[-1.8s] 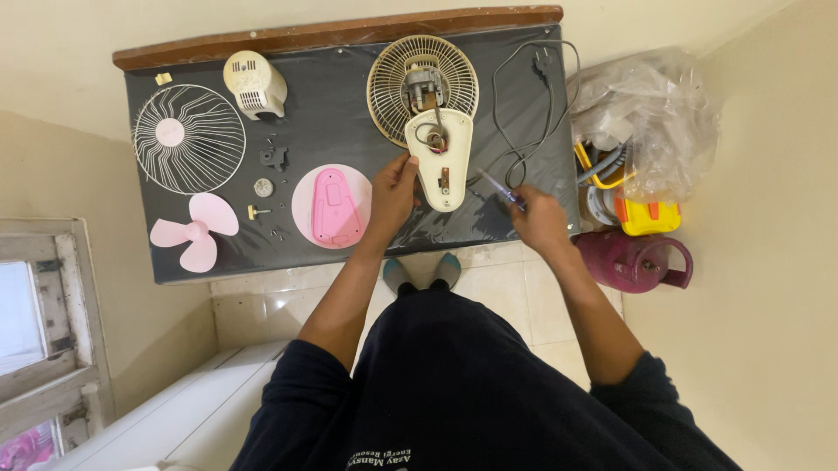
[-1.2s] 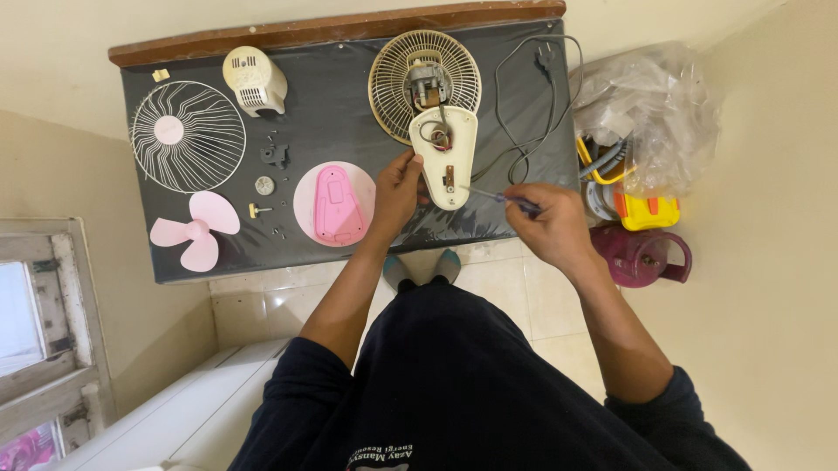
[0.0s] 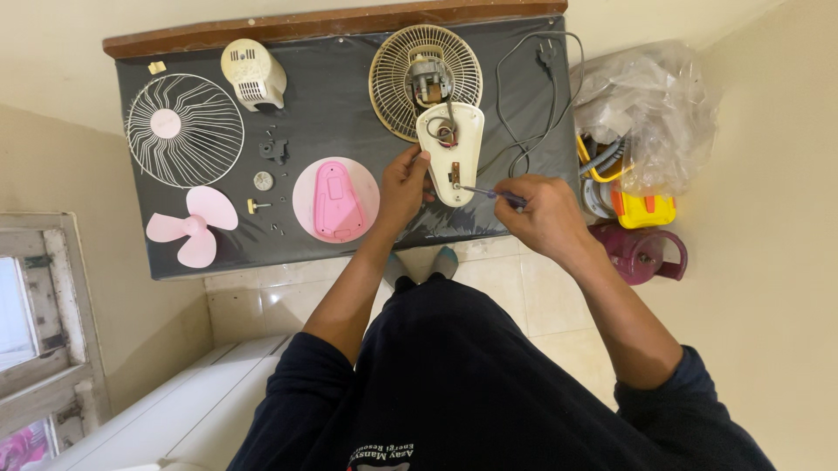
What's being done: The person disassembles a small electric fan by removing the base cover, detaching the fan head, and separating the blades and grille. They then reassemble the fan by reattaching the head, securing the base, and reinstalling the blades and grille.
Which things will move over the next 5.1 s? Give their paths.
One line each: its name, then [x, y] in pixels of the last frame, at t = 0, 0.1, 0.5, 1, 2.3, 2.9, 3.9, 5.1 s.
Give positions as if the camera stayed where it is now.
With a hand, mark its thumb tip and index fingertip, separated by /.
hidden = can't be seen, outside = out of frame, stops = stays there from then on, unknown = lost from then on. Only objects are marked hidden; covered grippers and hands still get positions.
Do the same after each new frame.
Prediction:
blue-handled screwdriver: [495, 194] [495, 194] [480, 186] [471, 187] [471, 185] [473, 188] [514, 180] [526, 195]
right hand: [500, 200]/[498, 190] [499, 201]/[498, 191] [483, 186]/[496, 189] [478, 192]/[476, 188] [475, 184]/[484, 186] [486, 194]/[481, 188] [520, 187]/[518, 176] [470, 189]/[473, 185]

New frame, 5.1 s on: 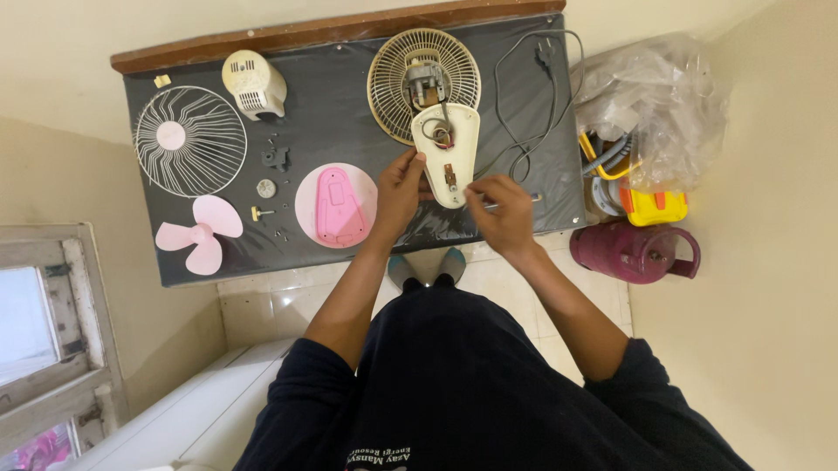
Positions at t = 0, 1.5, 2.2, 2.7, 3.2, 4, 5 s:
right hand: [467, 192]/[470, 188] [451, 191]/[452, 183] [453, 191]/[451, 182] [450, 191]/[453, 186] [449, 191]/[452, 184] stops

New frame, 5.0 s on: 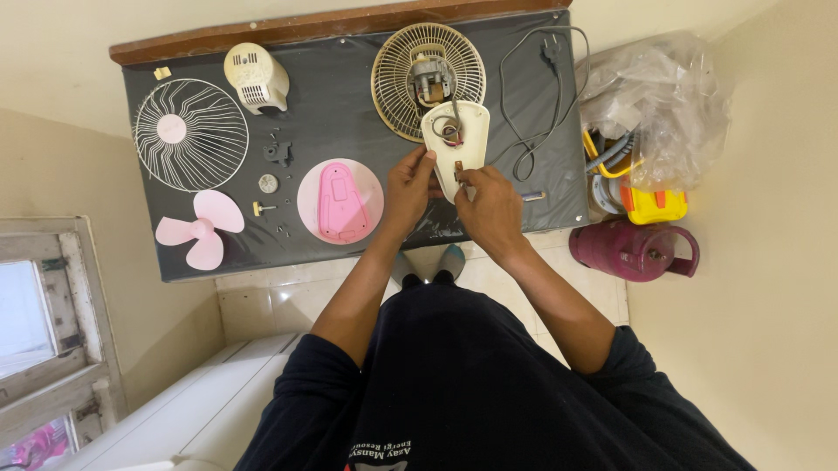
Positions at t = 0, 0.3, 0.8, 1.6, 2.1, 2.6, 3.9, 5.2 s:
cream fan body with motor and rear grille: [448, 114] [448, 115] [449, 114] [448, 115] [447, 115] [446, 116] [441, 132] [442, 133]
left hand: [431, 153]/[438, 143] [430, 154]/[437, 143] [431, 154]/[438, 143] [433, 155]/[438, 144] [432, 155]/[437, 144] [431, 156]/[436, 146] [433, 183]/[432, 166] [438, 189]/[431, 170]
right hand: [460, 189]/[460, 177] [460, 188]/[461, 179] [457, 189]/[459, 178] [462, 194]/[457, 179] [460, 189]/[458, 183] [460, 191]/[457, 178] [469, 212]/[465, 199] [479, 210]/[479, 202]

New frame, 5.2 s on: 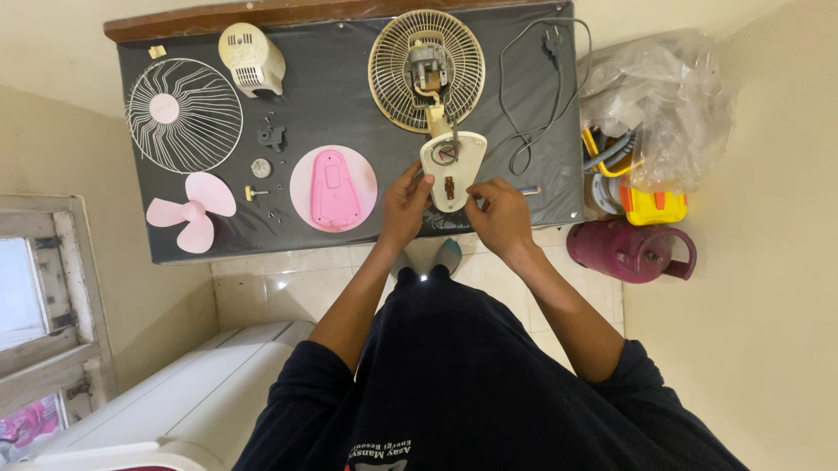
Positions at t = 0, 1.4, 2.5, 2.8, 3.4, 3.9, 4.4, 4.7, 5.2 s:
tiny metal screw: [467, 191] [467, 164] [343, 141] [325, 122] [324, 86] [323, 81] [319, 79] [326, 75] [326, 75]
left hand: [429, 178]/[423, 159] [465, 173]/[467, 163] [313, 144]/[317, 143] [295, 114]/[301, 115] [304, 75]/[310, 77] [298, 67]/[301, 66] [287, 63]/[291, 61] [285, 78]/[287, 75] [322, 147]/[323, 137]
right hand: [469, 200]/[468, 192] [478, 164]/[477, 156] [326, 143]/[325, 141] [305, 114]/[304, 114] [308, 72]/[307, 77] [310, 69]/[310, 69] [310, 67]/[310, 69] [317, 72]/[318, 73] [359, 140]/[363, 130]

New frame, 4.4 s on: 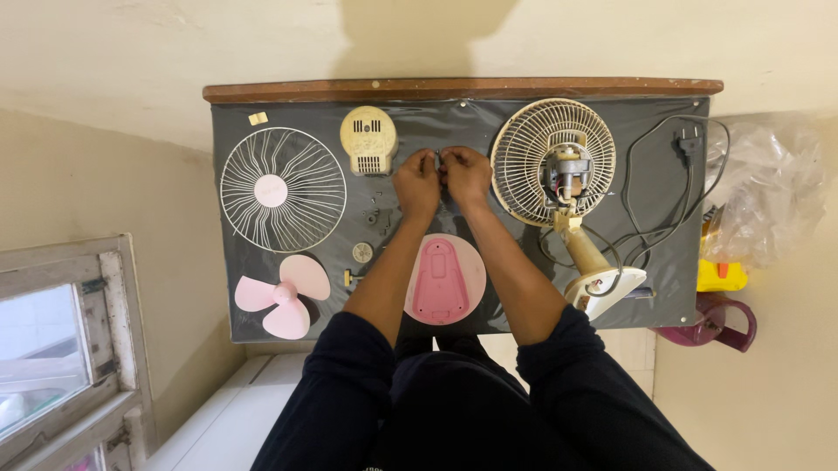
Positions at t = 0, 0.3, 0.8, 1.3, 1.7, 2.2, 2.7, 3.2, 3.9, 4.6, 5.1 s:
cream fan body with motor and rear grille: [567, 221] [567, 221] [567, 221] [567, 221] [567, 221] [578, 219] [572, 210] [578, 210] [586, 212] [598, 206] [602, 209]
small brown switch: [591, 304] [591, 304] [591, 304] [591, 304] [591, 304] hidden hidden hidden [637, 312] [658, 310] [658, 310]
left hand: [430, 153]/[431, 149] [440, 179]/[438, 173] [503, 282]/[500, 266] [595, 341]/[591, 321] [642, 367]/[642, 346] [621, 329]/[621, 325] [608, 316]/[603, 309] [617, 310]/[615, 304] [622, 300]/[627, 293] [646, 288]/[660, 274] [645, 298]/[647, 275]
right hand: [446, 153]/[443, 152] [466, 168]/[463, 167] [547, 277]/[548, 263] [645, 340]/[642, 328] [669, 352]/[670, 343] [639, 346]/[649, 337] [623, 336]/[634, 325] [624, 330]/[637, 323] [643, 333]/[656, 322] [682, 321]/[679, 304] [676, 317]/[677, 300]

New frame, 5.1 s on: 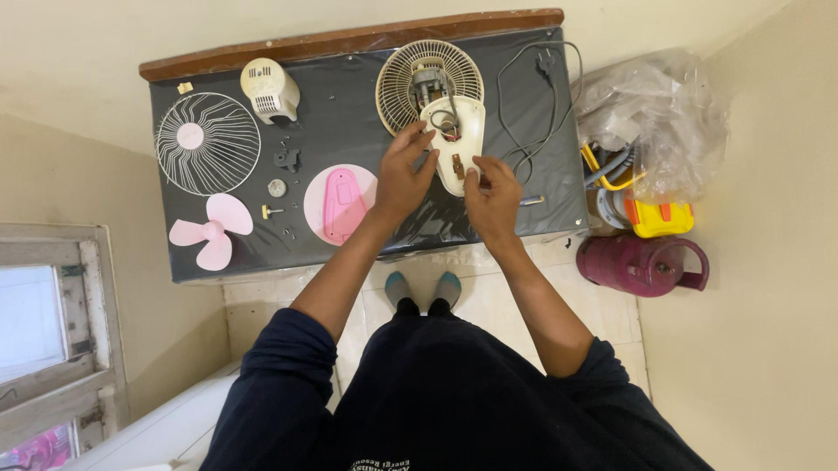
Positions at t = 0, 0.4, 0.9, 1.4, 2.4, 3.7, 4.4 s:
cream fan body with motor and rear grille: [444, 113] [445, 114] [448, 117] [444, 130] [436, 136] stops
small brown switch: [458, 166] [459, 166] [463, 167] [472, 174] [471, 159] [320, 148] [307, 117]
left hand: [438, 152]/[434, 131] [439, 156]/[435, 137] [444, 162]/[438, 143] [443, 184]/[440, 162] [459, 170]/[459, 148] [311, 160]/[311, 146] [298, 121]/[302, 117]
right hand: [472, 169]/[473, 157] [457, 176]/[468, 173] [461, 175]/[471, 176] [470, 184]/[479, 181] [479, 169]/[484, 162] [329, 153]/[326, 141] [316, 120]/[315, 111]

